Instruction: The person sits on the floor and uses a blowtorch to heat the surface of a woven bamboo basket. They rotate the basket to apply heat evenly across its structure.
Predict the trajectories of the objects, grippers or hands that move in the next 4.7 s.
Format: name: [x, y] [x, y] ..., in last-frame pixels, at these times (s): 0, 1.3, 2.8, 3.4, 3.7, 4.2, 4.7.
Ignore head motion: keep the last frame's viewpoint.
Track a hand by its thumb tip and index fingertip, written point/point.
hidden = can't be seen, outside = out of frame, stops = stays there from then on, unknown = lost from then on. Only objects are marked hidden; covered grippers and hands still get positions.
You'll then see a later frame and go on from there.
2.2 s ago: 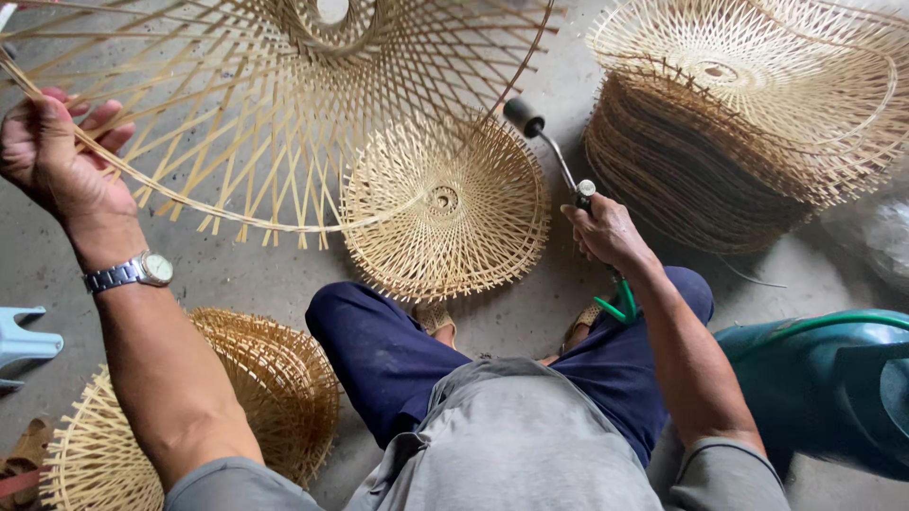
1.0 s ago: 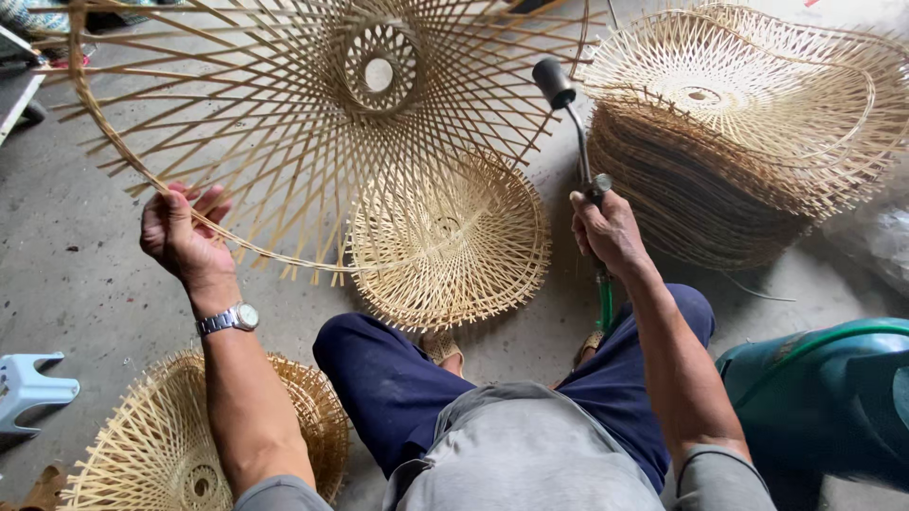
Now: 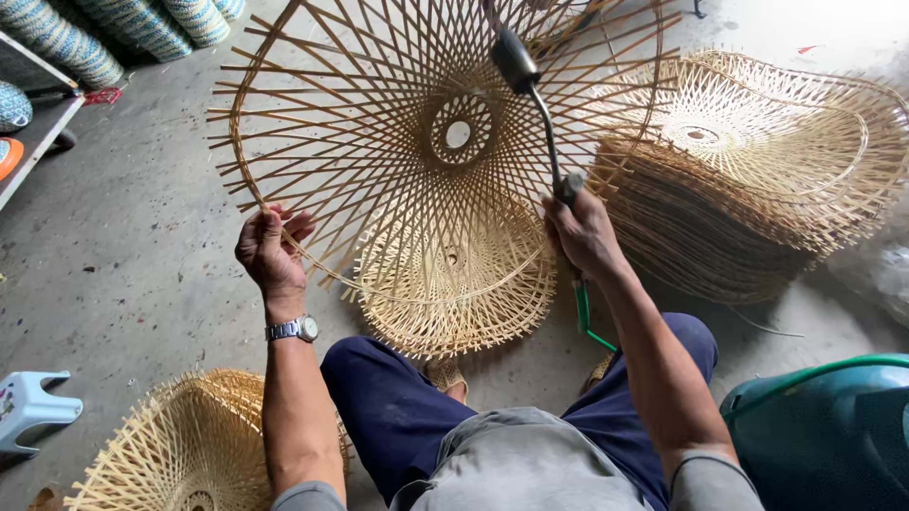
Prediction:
gas blowtorch with green hose: [550, 138] [454, 221] [534, 245] [571, 213] [527, 206] [518, 215] [542, 183]
woven bamboo basket: [457, 133] [445, 95] [375, 125] [401, 109] [421, 122] [441, 141] [444, 148]
left hand: [270, 213]/[275, 210] [282, 189]/[286, 182] [196, 201]/[200, 197] [213, 219]/[215, 218] [240, 219]/[243, 218] [264, 223]/[268, 220] [270, 225]/[273, 222]
right hand: [543, 203]/[549, 220] [488, 276]/[489, 287] [547, 286]/[555, 301] [559, 254]/[564, 268] [541, 257]/[542, 268] [533, 261]/[532, 268] [551, 237]/[559, 254]

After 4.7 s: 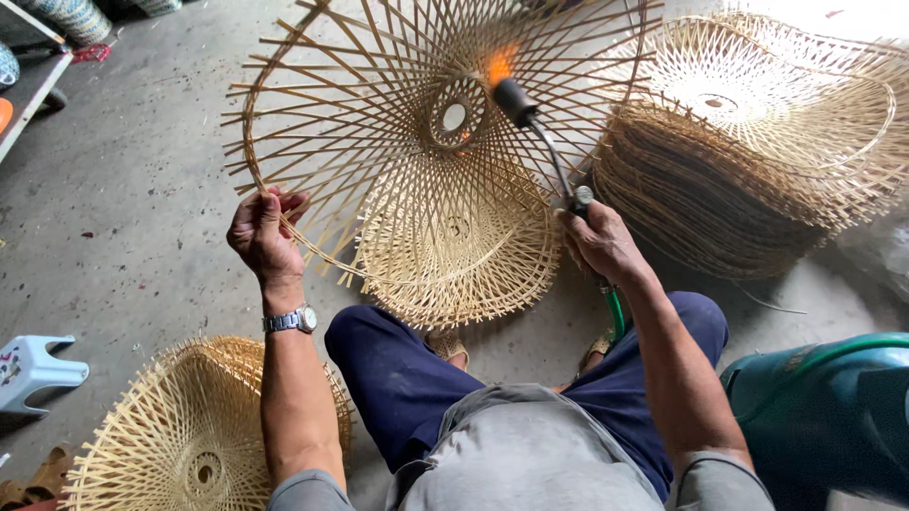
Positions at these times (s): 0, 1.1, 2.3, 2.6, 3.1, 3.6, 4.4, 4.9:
gas blowtorch with green hose: [554, 159] [485, 185] [602, 142] [598, 144] [565, 143] [541, 138] [560, 140] [547, 147]
woven bamboo basket: [453, 118] [469, 98] [284, 88] [217, 147] [148, 276] [147, 370] [190, 483] outside
left hand: [269, 195]/[273, 191] [291, 189]/[297, 185] [187, 315]/[196, 302] [156, 390]/[165, 376] outside/[168, 505] outside outside outside
right hand: [561, 216]/[569, 233] [522, 245]/[531, 258] [604, 198]/[610, 220] [605, 199]/[619, 222] [577, 191]/[593, 208] [559, 185]/[580, 208] [574, 190]/[593, 208] [562, 197]/[584, 215]

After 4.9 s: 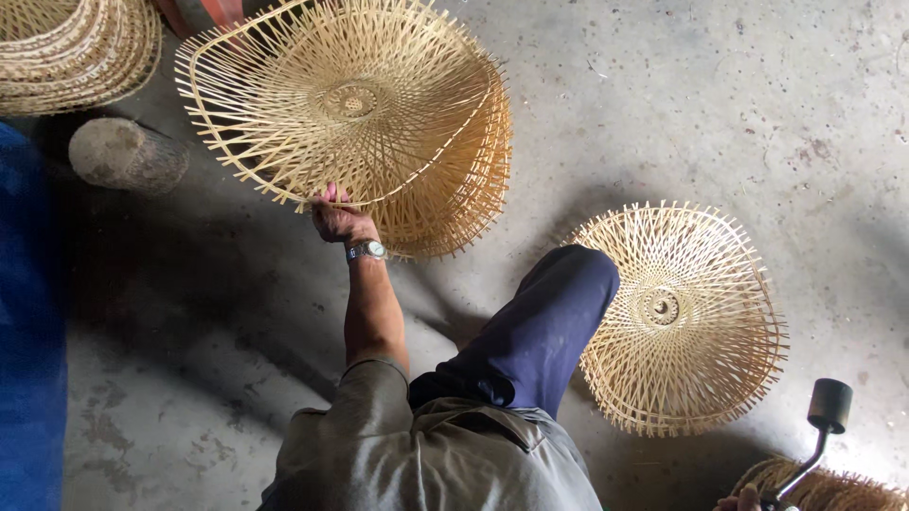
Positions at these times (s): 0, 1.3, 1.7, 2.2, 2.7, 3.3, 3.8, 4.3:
gas blowtorch with green hose: [815, 454] [775, 447] [769, 448] [786, 465] [768, 496] [782, 490] [767, 487] [768, 494]
woven bamboo basket: [351, 101] [365, 95] [370, 112] [408, 99] stops
woven bamboo basket: [660, 307] [660, 307] [660, 307] [660, 307] [660, 307] [660, 307] [663, 297] [683, 299]
left hand: [309, 197]/[321, 193] [349, 186]/[356, 188] [381, 207]/[387, 212] [441, 274]/[436, 283] [514, 214]/[512, 208] [608, 312]/[600, 311] [581, 335]/[600, 336] [600, 343]/[616, 342]
right hand: [745, 465]/[723, 488] [721, 469]/[701, 494] [714, 468]/[696, 491] [721, 472]/[699, 492] [709, 500]/[698, 508] [725, 491]/[720, 494] stops

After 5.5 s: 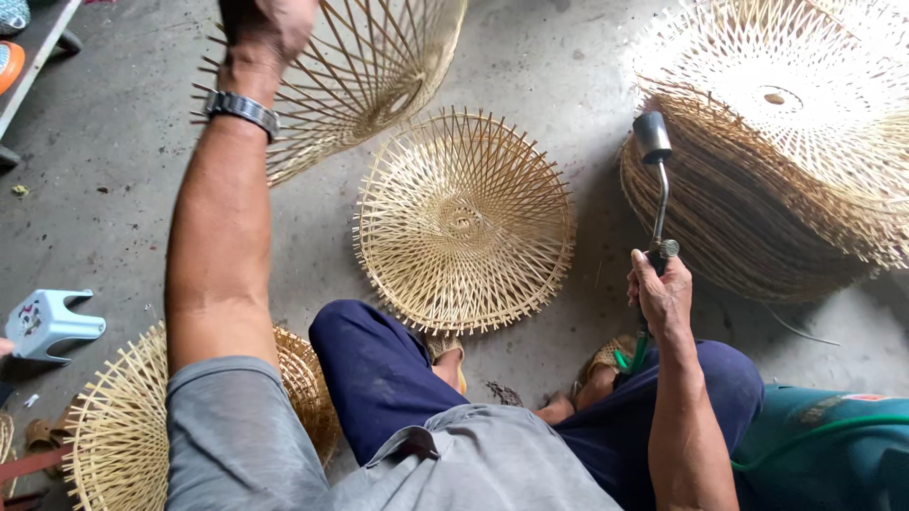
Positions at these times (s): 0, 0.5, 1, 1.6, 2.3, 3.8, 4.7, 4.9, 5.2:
gas blowtorch with green hose: [662, 206] [671, 213] [620, 166] [599, 166] [627, 163] [626, 189] [600, 211] [613, 183] [621, 177]
woven bamboo basket: [391, 102] hidden hidden [424, 188] [442, 195] [402, 214] [387, 208] stops
right hand: [636, 252]/[640, 265] [643, 256]/[644, 268] [607, 236]/[606, 253] [601, 235]/[598, 251] [617, 231]/[606, 239] [629, 241]/[631, 270] [614, 259]/[622, 287] [619, 229]/[623, 260] [621, 219]/[628, 254]

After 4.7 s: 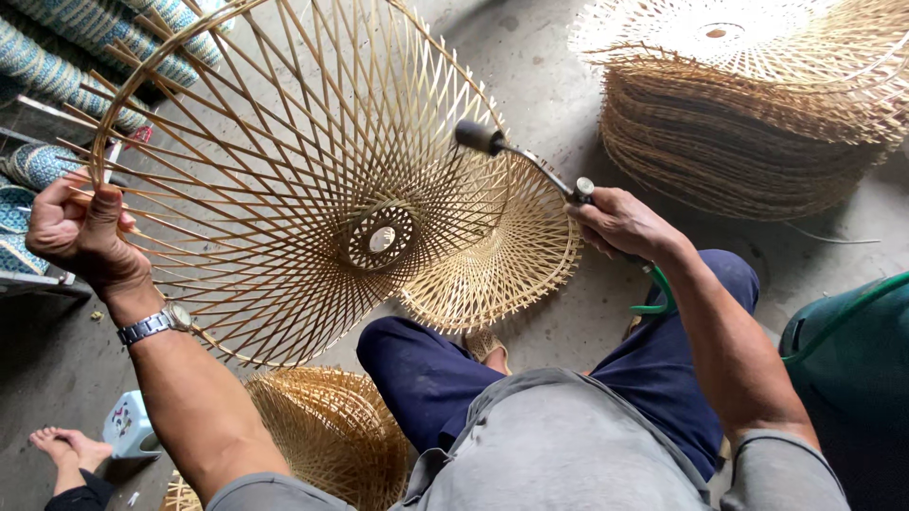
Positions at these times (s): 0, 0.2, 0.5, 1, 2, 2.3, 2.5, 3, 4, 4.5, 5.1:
gas blowtorch with green hose: [543, 169] [541, 140] [548, 133] [504, 95] [566, 165] [572, 175] [573, 172] [571, 188] [552, 191] [579, 155] [553, 132]
woven bamboo basket: [381, 238] [384, 240] [383, 238] [387, 249] [373, 242] [369, 228] [359, 213] [351, 192] [342, 158] [331, 118] [334, 120]
left hand: [114, 192]/[98, 187] [124, 189]/[105, 180] [118, 191]/[103, 189] [135, 195]/[120, 189] [97, 209]/[80, 211] [81, 207]/[69, 210] [60, 212]/[52, 215] [39, 210]/[46, 219] outside/[15, 190] outside outside/[9, 180]
right hand: [571, 207]/[589, 230] [562, 177]/[578, 204] [564, 169]/[583, 198] [540, 150]/[559, 181] [585, 199]/[599, 227] [590, 206]/[602, 233] [592, 208]/[599, 233] [583, 220]/[592, 243] [568, 224]/[582, 247] [586, 202]/[589, 221] [564, 172]/[572, 189]

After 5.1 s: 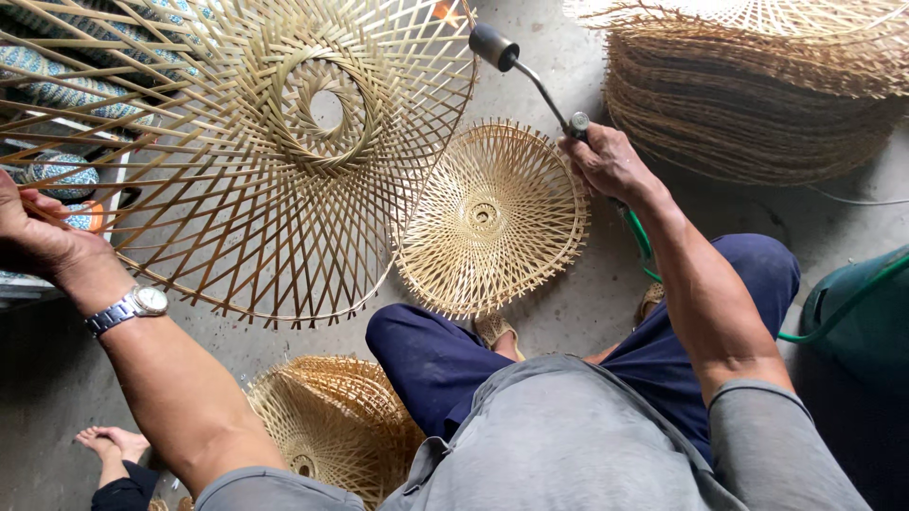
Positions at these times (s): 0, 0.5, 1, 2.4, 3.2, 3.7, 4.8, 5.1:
gas blowtorch with green hose: [548, 99] [545, 137] [525, 179] [516, 161] [505, 181] [503, 187] [528, 132] [526, 113]
woven bamboo basket: [327, 109] [319, 105] [323, 76] [325, 52] [339, 71] [337, 75] [370, 120] [380, 130]
left hand: outside/[19, 199] outside outside [0, 162]/[31, 185] [20, 170]/[52, 198] [26, 176]/[51, 192] [74, 173]/[76, 190] [83, 171]/[80, 186]
right hand: [563, 141]/[573, 159] [558, 183]/[568, 200] [547, 210]/[562, 228] [545, 210]/[562, 234] [536, 230]/[549, 251] [538, 227]/[551, 248] [551, 180]/[568, 205] [553, 162]/[570, 187]

